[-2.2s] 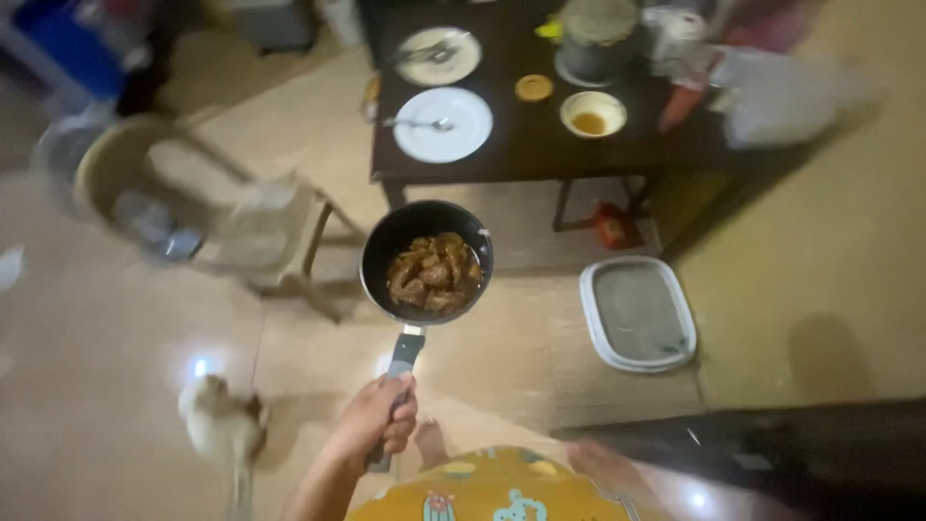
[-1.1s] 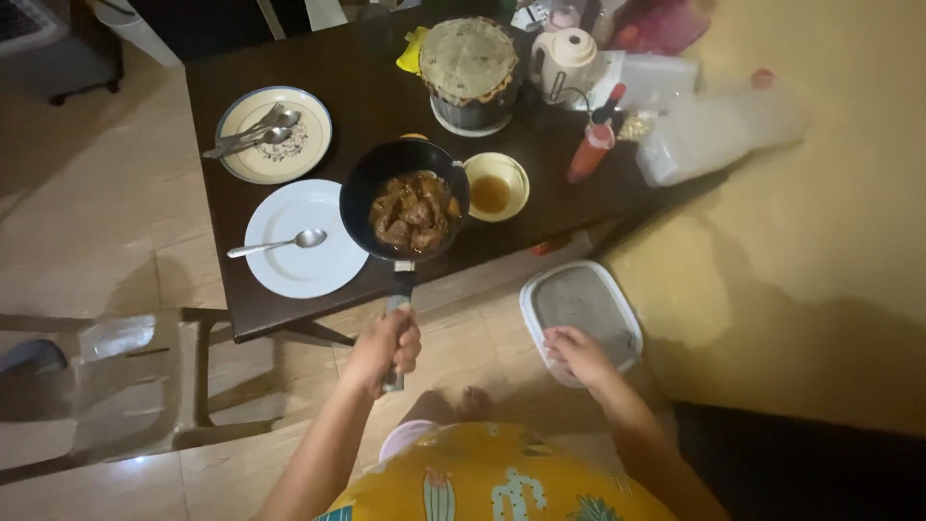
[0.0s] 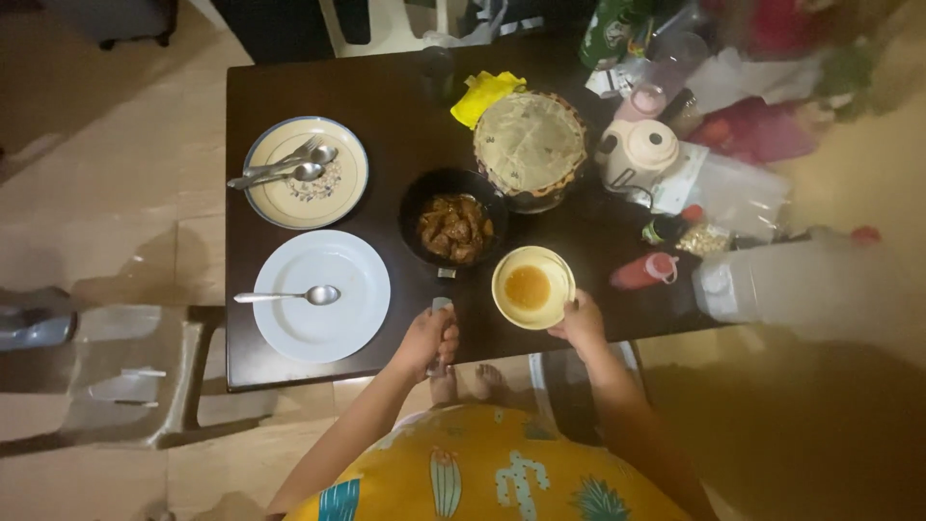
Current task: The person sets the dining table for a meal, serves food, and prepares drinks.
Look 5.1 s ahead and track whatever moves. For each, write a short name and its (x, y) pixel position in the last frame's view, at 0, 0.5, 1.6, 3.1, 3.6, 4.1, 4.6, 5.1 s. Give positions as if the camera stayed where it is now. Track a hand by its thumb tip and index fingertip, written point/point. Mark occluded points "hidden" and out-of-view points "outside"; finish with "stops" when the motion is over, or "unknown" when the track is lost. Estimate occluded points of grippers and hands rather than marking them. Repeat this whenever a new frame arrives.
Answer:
black saucepan of cooked meat: (453, 219) (447, 226) (442, 213) (442, 248) (460, 236) (456, 236) stops
small cream bowl of sauce: (532, 287) (531, 241) (408, 141) stops
left hand: (449, 306)/(448, 320) (458, 313)/(457, 325) (456, 298)/(458, 312) (439, 345)/(442, 360) (461, 321)/(461, 335) (451, 312)/(454, 319) (301, 347)/(314, 337) (52, 442)/(98, 422)
right hand: (565, 298)/(563, 292) (578, 243)/(570, 234) (441, 130)/(439, 136) (510, 259)/(515, 226) (540, 289)/(543, 258) (532, 279)/(534, 253) (432, 298)/(427, 269) (236, 336)/(240, 314)

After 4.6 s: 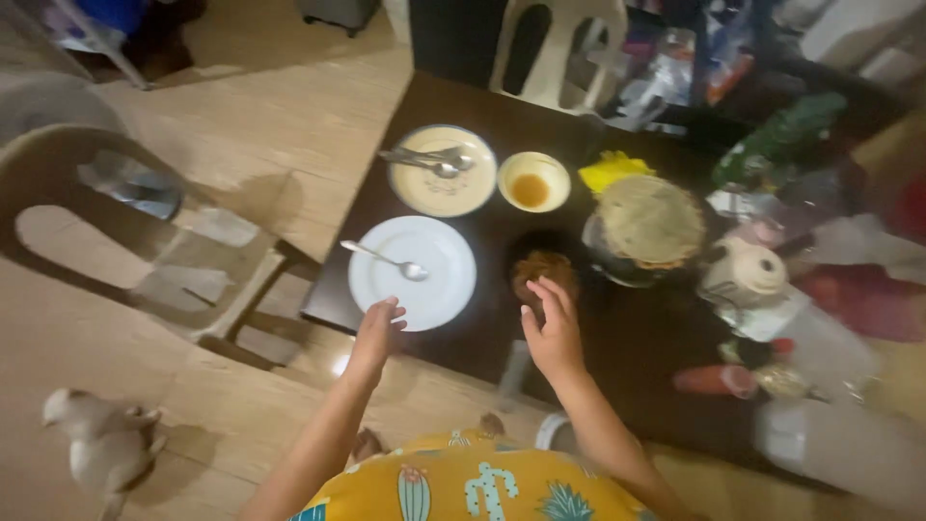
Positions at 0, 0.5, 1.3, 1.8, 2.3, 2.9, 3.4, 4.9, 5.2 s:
left hand: (389, 303)/(397, 303) (173, 285)/(205, 288) (178, 106)/(207, 119) (227, 21)/(247, 39) outside outside outside outside outside
right hand: (525, 310)/(532, 284) (352, 268)/(362, 252) (288, 139)/(293, 137) (316, 72)/(323, 74) outside outside outside outside outside

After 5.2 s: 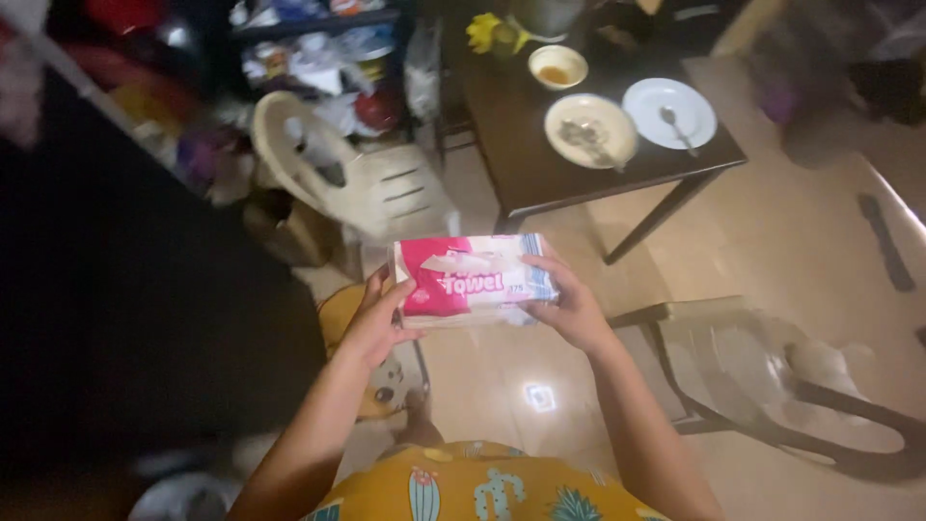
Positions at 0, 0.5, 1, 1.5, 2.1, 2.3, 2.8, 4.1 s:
pink and white paper towel pack: (473, 278) (533, 159) (515, 19) (468, 8) (487, 2) stops
left hand: (408, 282)/(396, 262) (484, 168)/(472, 154) (478, 54)/(460, 47) (456, 41)/(429, 31) (478, 43)/(454, 50) (447, 54)/(431, 69) (360, 73)/(376, 95) (664, 78)/(676, 106)
right hand: (526, 309)/(522, 263) (573, 196)/(577, 160) (616, 123)/(628, 100) (619, 144)/(625, 136) (587, 110)/(588, 108) (566, 87)/(565, 83) (503, 63)/(500, 60) (791, 146)/(782, 141)

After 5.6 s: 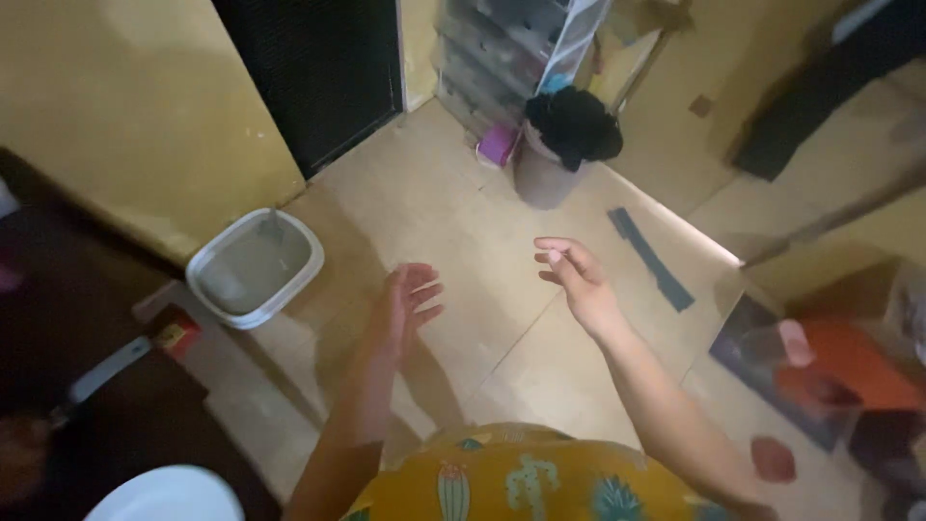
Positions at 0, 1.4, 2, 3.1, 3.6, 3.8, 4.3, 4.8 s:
black ribbed door: (318, 72) (318, 72) outside (167, 30) (142, 100) (142, 100) hidden hidden
left hand: (396, 270)/(422, 271) outside outside unknown
right hand: (550, 256)/(536, 249) outside outside outside outside outside outside outside

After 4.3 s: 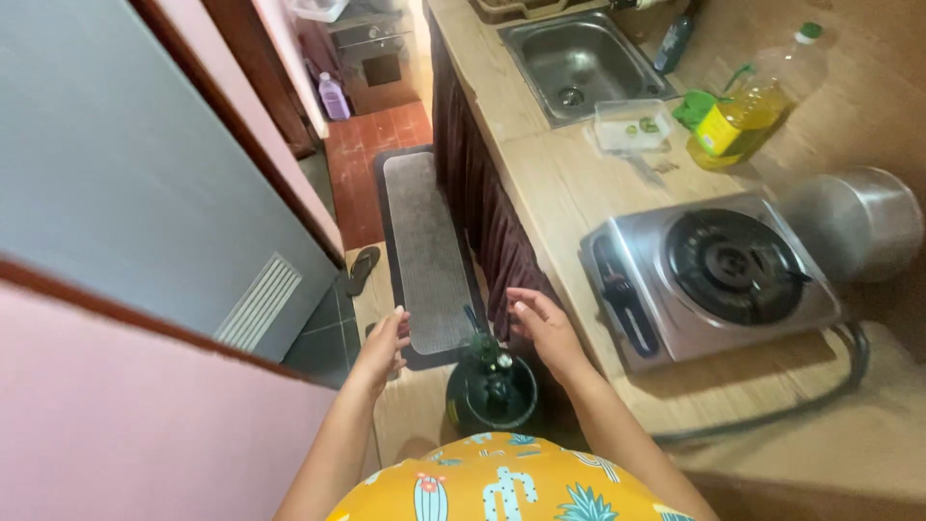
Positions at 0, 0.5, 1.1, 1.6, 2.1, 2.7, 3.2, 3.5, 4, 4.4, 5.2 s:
left hand: (396, 312)/(406, 315) (373, 208)/(376, 224) (376, 154)/(380, 167) (405, 60)/(412, 70) outside/(453, 6) outside/(471, 5) outside/(480, 3) outside outside outside outside
right hand: (519, 308)/(509, 294) (472, 204)/(473, 199) (476, 124)/(475, 124) (506, 36)/(510, 34) outside outside outside outside outside outside outside

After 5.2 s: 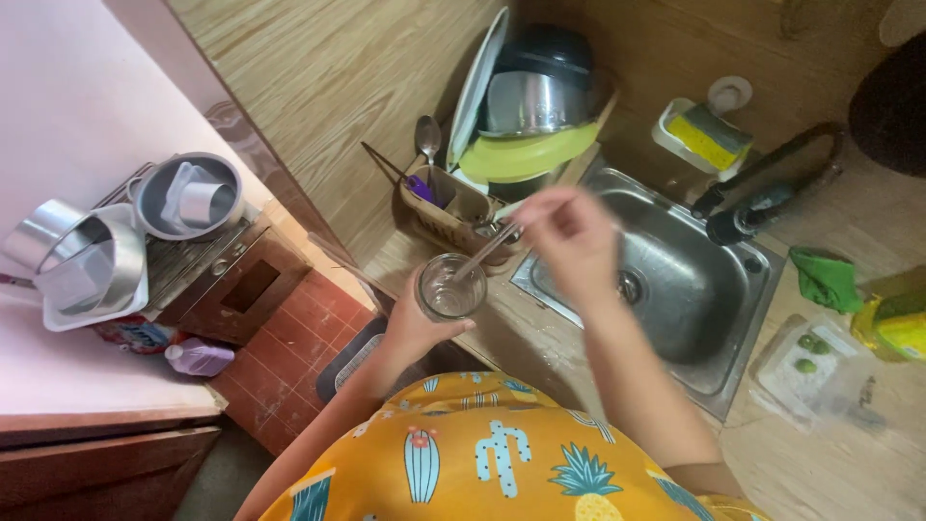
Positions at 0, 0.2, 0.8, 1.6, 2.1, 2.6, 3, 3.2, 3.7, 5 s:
clear drinking glass: (451, 288) (457, 296) (453, 307) (436, 291) (420, 299) (420, 304) (412, 306) (416, 297) (492, 324) outside
clear drinking straw: (488, 249) (473, 279) (478, 283) (460, 258) (428, 266) (425, 270) (417, 272) (421, 262) (499, 316) outside
metal spoon: (430, 152) (430, 152) (430, 152) (431, 149) (431, 147) (436, 147) (428, 147) (436, 128) (598, 261) outside
left hand: (471, 326)/(436, 265) (476, 332)/(444, 269) (471, 343)/(445, 280) (459, 324)/(428, 266) (448, 329)/(411, 277) (447, 337)/(409, 281) (442, 338)/(403, 281) (442, 330)/(408, 274) (497, 375)/(497, 285) outside
right hand: (532, 210)/(536, 202) (482, 261)/(485, 253) (472, 307)/(474, 284) (417, 147)/(422, 143) (420, 184)/(423, 181) (413, 185)/(430, 172) (426, 185)/(429, 179) (440, 163)/(433, 148) (599, 259)/(610, 243) outside

